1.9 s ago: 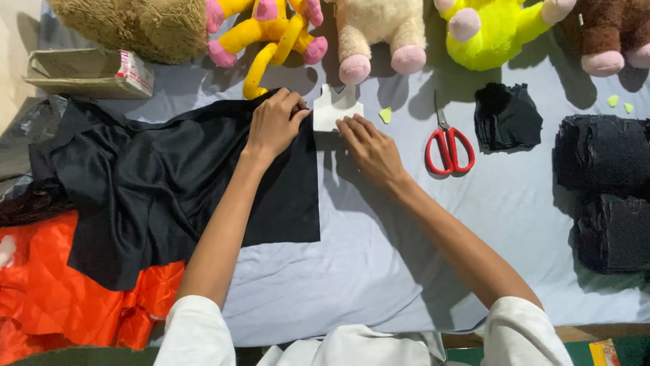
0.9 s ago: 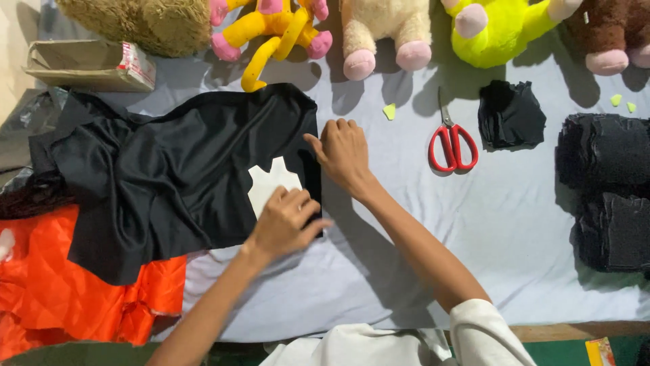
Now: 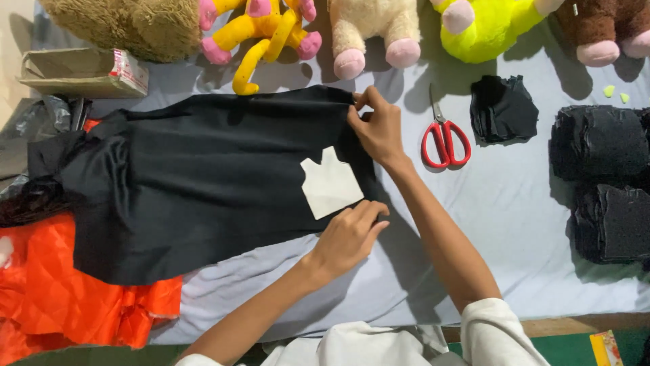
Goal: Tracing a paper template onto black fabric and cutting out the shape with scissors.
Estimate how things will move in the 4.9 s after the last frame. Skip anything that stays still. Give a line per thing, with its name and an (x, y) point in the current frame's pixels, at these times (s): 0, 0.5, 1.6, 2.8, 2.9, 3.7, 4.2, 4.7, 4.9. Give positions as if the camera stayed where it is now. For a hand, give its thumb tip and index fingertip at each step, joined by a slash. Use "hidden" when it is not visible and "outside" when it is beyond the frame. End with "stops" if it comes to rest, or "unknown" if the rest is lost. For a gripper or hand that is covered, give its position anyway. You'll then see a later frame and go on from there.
white paper template: (331, 185) (338, 187) (334, 178) (338, 185) (340, 186) (341, 194) stops
left hand: (386, 222)/(387, 211) (311, 140)/(304, 134) (333, 182)/(324, 143) (336, 201)/(339, 180) (337, 203)/(340, 183) (334, 217)/(340, 201) (334, 216)/(339, 204) (350, 202)/(349, 193) (355, 203)/(351, 182)
right hand: (352, 109)/(358, 109) (359, 172)/(348, 161) (355, 188)/(343, 176) (358, 199)/(351, 184) (361, 199)/(353, 187) (357, 208)/(355, 199) (357, 209)/(355, 200) (362, 206)/(358, 205) (362, 205)/(357, 203)

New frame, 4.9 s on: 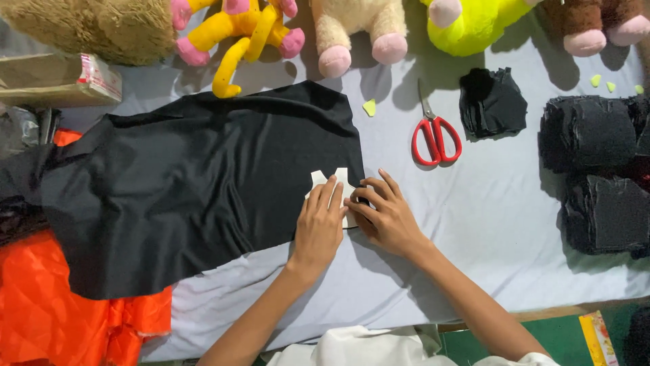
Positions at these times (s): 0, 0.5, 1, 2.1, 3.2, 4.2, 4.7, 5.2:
yellow tailor's chalk: (370, 107) (370, 107) (363, 116) (351, 166) (348, 169) (350, 178) (348, 178) (352, 182)
right hand: (354, 209)/(349, 207) (377, 135)/(377, 122) (362, 117)/(365, 109) (352, 166)/(355, 167) (352, 168)/(353, 168) (353, 184)/(353, 180) stops

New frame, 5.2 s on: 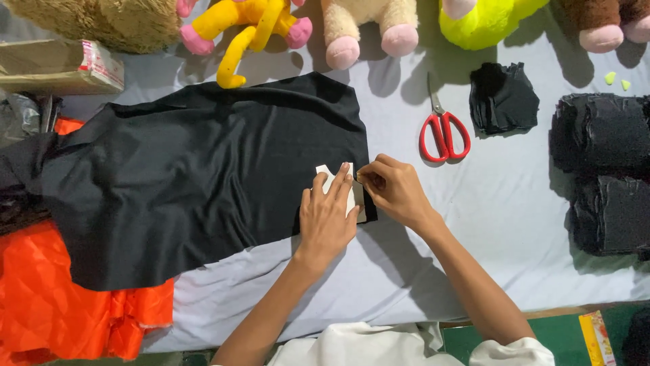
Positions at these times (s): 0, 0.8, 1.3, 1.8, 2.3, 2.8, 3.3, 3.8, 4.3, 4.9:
yellow tailor's chalk: (359, 177) (366, 182) (368, 194) (368, 197) (368, 204) (370, 209) (371, 191) (351, 158) (345, 159) (344, 160)
left hand: (356, 209)/(349, 179) (356, 208)/(359, 193) (357, 215)/(359, 192) (357, 219)/(359, 192) (359, 219)/(360, 192) (360, 219)/(360, 192) (358, 219)/(360, 191) (360, 220)/(356, 198) stops
right hand: (364, 181)/(361, 176) (368, 182)/(370, 182) (368, 196)/(371, 197) (370, 199)/(371, 199) (369, 204)/(371, 205) (371, 210)/(373, 213) (375, 189)/(378, 189) (357, 157)/(355, 155) (351, 155)/(349, 157) (350, 152)/(348, 156)

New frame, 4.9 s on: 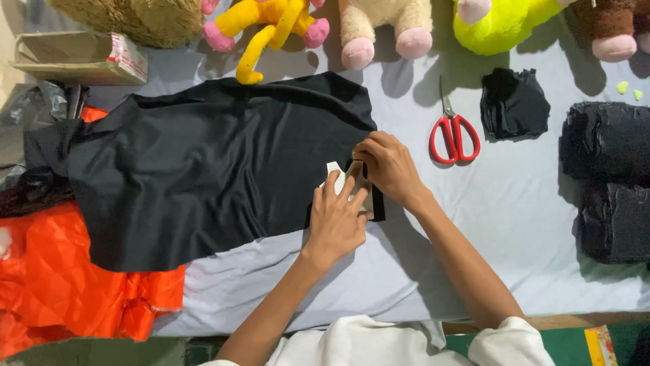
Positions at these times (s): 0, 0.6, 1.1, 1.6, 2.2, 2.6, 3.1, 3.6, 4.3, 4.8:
yellow tailor's chalk: (354, 158) (352, 156) (347, 162) (343, 166) (339, 159) (339, 161) (338, 165) (338, 168) (337, 157) (329, 160)
right hand: (361, 150)/(359, 154) (358, 151)/(357, 157) (355, 154)/(353, 165) (358, 158)/(347, 169) (344, 161)/(345, 161) (344, 164)/(343, 162) (345, 169)/(344, 169) (356, 166)/(344, 171) (343, 161)/(343, 159) (335, 157)/(337, 160)

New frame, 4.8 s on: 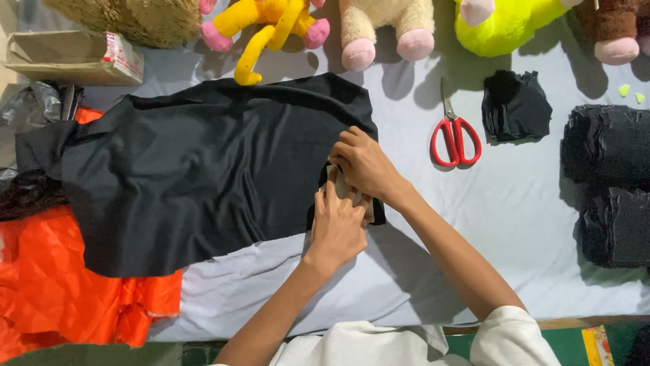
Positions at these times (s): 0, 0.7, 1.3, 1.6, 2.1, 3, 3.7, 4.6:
left hand: (357, 223)/(363, 208) (357, 224)/(360, 217) (354, 222)/(371, 200) (356, 223)/(374, 194) (355, 226)/(369, 205) (355, 228)/(362, 220) (354, 232)/(355, 231) (355, 234)/(349, 243)
right hand: (336, 159)/(338, 162) (330, 160)/(332, 168) (333, 162)/(331, 169) (329, 168)/(326, 173) (334, 168)/(329, 174) (328, 183)/(326, 186) (318, 179)/(323, 185) (322, 181)/(324, 187)

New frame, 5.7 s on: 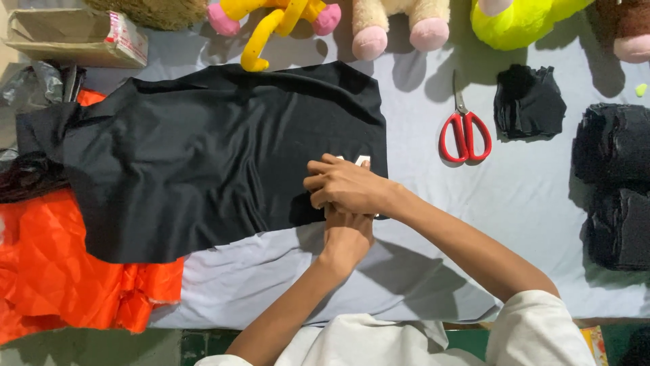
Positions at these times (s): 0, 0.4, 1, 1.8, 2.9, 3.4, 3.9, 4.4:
yellow tailor's chalk: hidden hidden (318, 217) (317, 214) (353, 213) (326, 220) (336, 220) (327, 221)
left hand: (375, 214)/(374, 200) (369, 216)/(371, 200) (360, 215)/(371, 184) (362, 209)/(374, 173) (337, 192)/(372, 185) (322, 202)/(362, 183) stops
right hand: (326, 193)/(329, 207) (328, 199)/(332, 212) (320, 211)/(329, 218) (318, 207)/(332, 214) (360, 217)/(354, 213) (333, 220)/(329, 220) (346, 221)/(344, 224) (339, 219)/(335, 225)

